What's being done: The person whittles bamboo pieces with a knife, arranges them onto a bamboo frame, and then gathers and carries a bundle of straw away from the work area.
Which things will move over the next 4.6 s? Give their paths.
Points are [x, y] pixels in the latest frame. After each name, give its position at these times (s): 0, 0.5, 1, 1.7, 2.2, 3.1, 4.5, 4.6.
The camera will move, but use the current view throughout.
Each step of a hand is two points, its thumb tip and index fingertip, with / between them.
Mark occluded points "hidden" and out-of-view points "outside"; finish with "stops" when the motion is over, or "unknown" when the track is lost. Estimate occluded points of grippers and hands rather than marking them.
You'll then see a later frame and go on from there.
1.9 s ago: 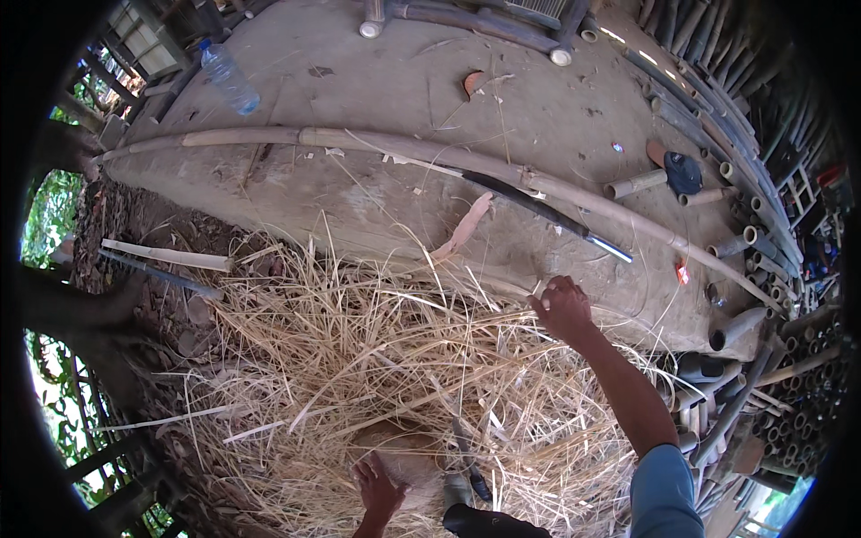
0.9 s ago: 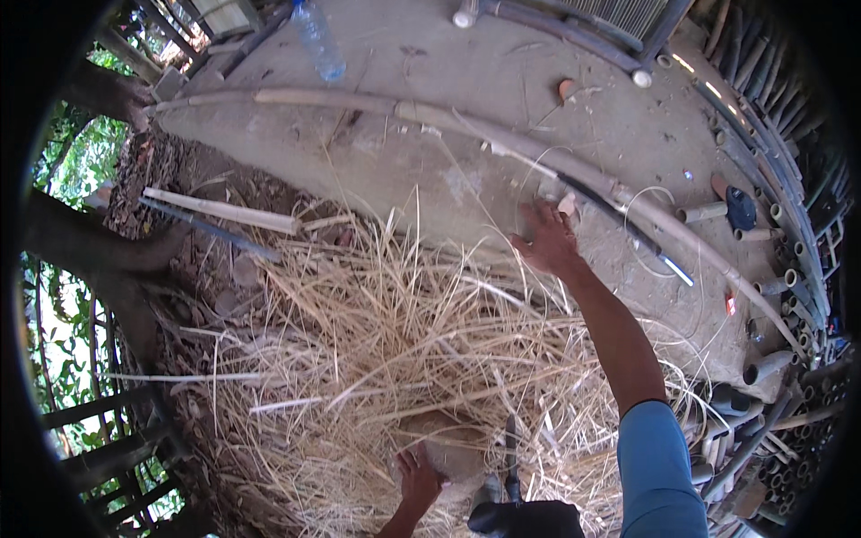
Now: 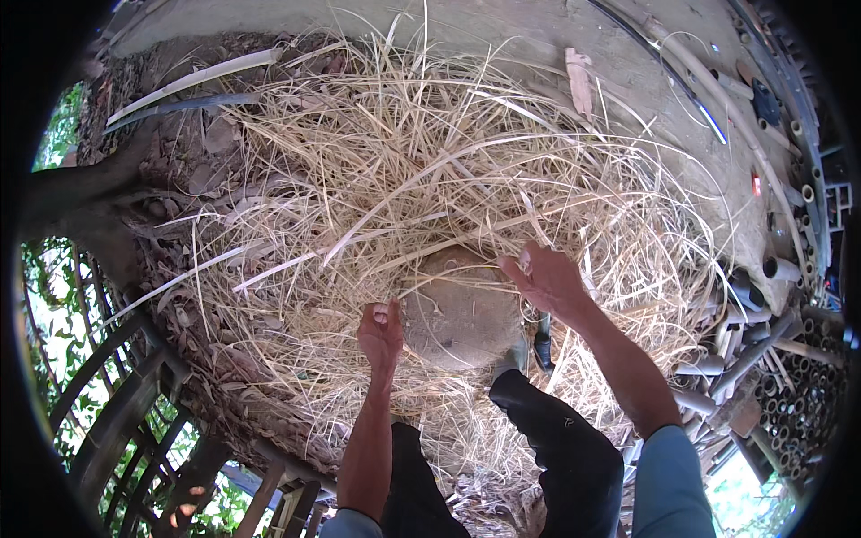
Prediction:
round wooden chopping block: [460, 309] [460, 309] [460, 309] [376, 320] [377, 315] [418, 309] outside outside
left hand: [394, 305]/[372, 295] [438, 335]/[397, 298] [346, 327]/[320, 301] [325, 327]/[327, 301] [369, 347]/[349, 304] [340, 290]/[367, 281] [483, 24]/[397, 12] [441, 114]/[394, 101]
right hand: [504, 265]/[526, 255] [579, 258]/[628, 225] [497, 298]/[530, 290] [391, 356]/[447, 313] [377, 356]/[428, 313] [454, 310]/[471, 286] [612, 116]/[594, 126] [571, 251]/[583, 261]

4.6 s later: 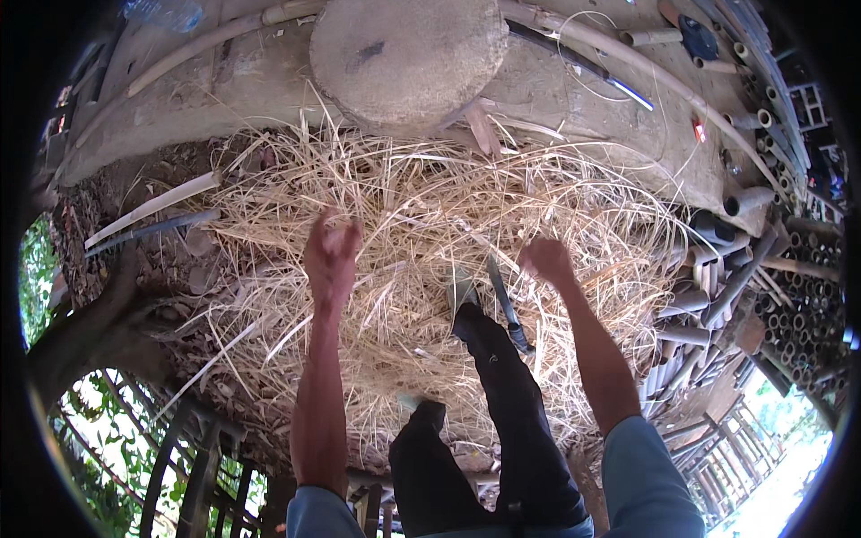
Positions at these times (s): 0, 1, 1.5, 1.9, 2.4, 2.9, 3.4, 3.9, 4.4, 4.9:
black-handled machete: [506, 303] [590, 214] [417, 10] [447, 23] stops
pinkish cloth strip: [483, 132] [483, 132] [483, 132] [483, 132] [483, 132] [489, 121] [474, 203] [455, 296] [454, 302] [514, 331]
bundle of straw-like bamboo shavings: [424, 262] [424, 262] [424, 262] [424, 262] [424, 262] [456, 246] [449, 256] [433, 271] [441, 290] [439, 304]
left hand: [363, 221]/[327, 204] [373, 304]/[365, 295] [390, 319]/[382, 313] [382, 348]/[377, 342] [422, 293]/[405, 270] [496, 195]/[479, 132] [483, 261]/[480, 206] [481, 338]/[484, 294] [470, 336]/[472, 299] [448, 379]/[446, 350]
right hand: [519, 253]/[533, 258] [582, 293]/[613, 265] [461, 59]/[475, 22] [527, 168]/[552, 123] [493, 189]/[512, 151] [480, 184]/[499, 135] [481, 247]/[493, 221] [489, 361]/[488, 314] [560, 300]/[572, 267] [504, 352]/[532, 333]

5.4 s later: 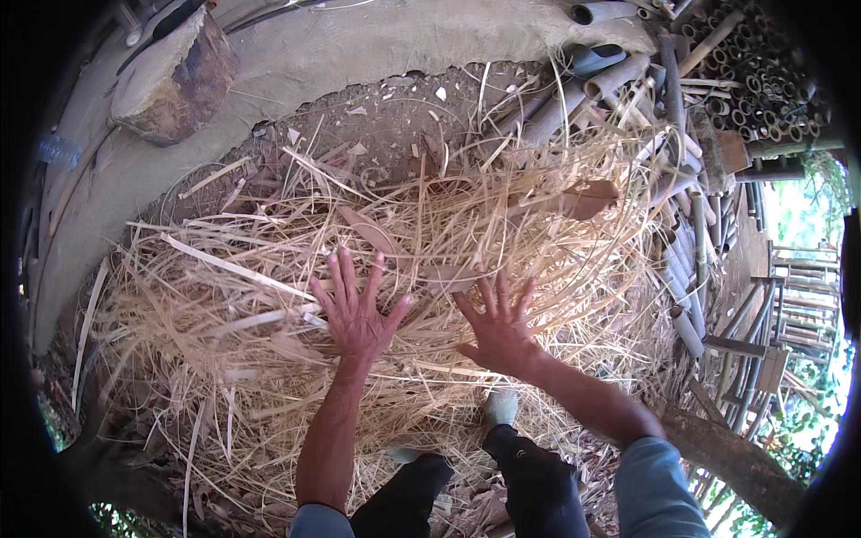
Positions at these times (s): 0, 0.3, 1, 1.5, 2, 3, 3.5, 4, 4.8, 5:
bundle of straw-like bamboo shavings: [397, 296] [393, 293] [346, 313] [328, 315] [354, 342] [418, 399] [418, 411] [426, 412] [352, 423] [353, 423]
left hand: [411, 300]/[382, 256] [413, 303]/[385, 261] [406, 319]/[388, 286] [418, 313]/[403, 282] [425, 412]/[424, 390] [403, 394]/[378, 366] [418, 462]/[396, 438] [436, 469]/[382, 453] [410, 470]/[386, 471] [423, 479]/[384, 491]
right hand: [453, 346]/[456, 299] [509, 210]/[518, 158] [463, 221]/[468, 139] [354, 235]/[383, 212] [398, 374]/[394, 314] [478, 406]/[482, 320] [484, 466]/[490, 421] [487, 456]/[493, 413] [457, 411]/[456, 345] [430, 341]/[445, 294]

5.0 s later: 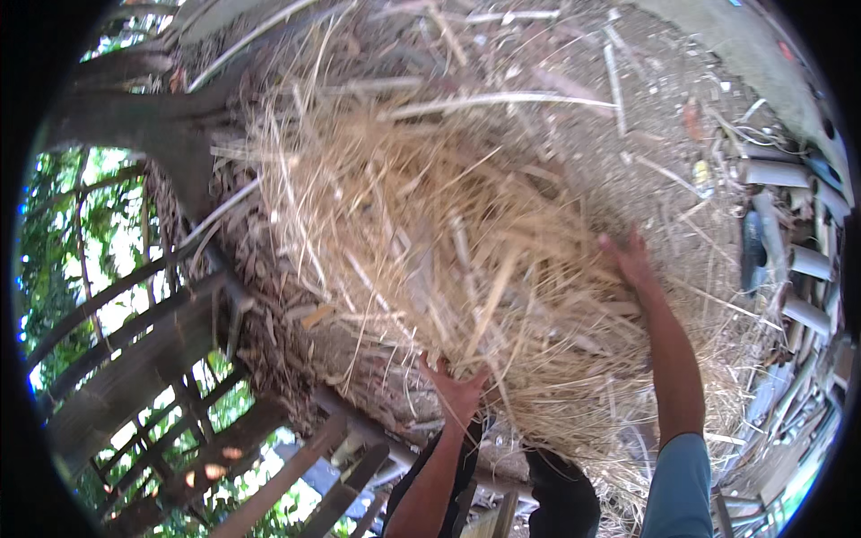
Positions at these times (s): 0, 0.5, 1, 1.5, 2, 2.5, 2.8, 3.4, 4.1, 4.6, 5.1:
bundle of straw-like bamboo shavings: [464, 262] [474, 263] [475, 258] [448, 296] [431, 302] [470, 310] [437, 301] [444, 315] [445, 311] [466, 286] [553, 228]
left hand: [489, 361]/[438, 343] [511, 365]/[503, 355] [507, 357]/[522, 345] [403, 407]/[414, 392] [435, 369]/[426, 364] [423, 379]/[426, 372] [377, 406]/[389, 395] [382, 385]/[396, 374] [401, 365]/[395, 364] [403, 364]/[403, 365] [399, 356]/[400, 356]
right hand: [607, 245]/[638, 225] [619, 238]/[618, 233] [645, 263]/[641, 261] [546, 336]/[585, 327] [548, 351]/[564, 338] [572, 282]/[610, 269] [576, 298]/[579, 281] [626, 344]/[631, 330] [636, 352]/[641, 339] [685, 392]/[689, 378] [754, 523]/[767, 498]

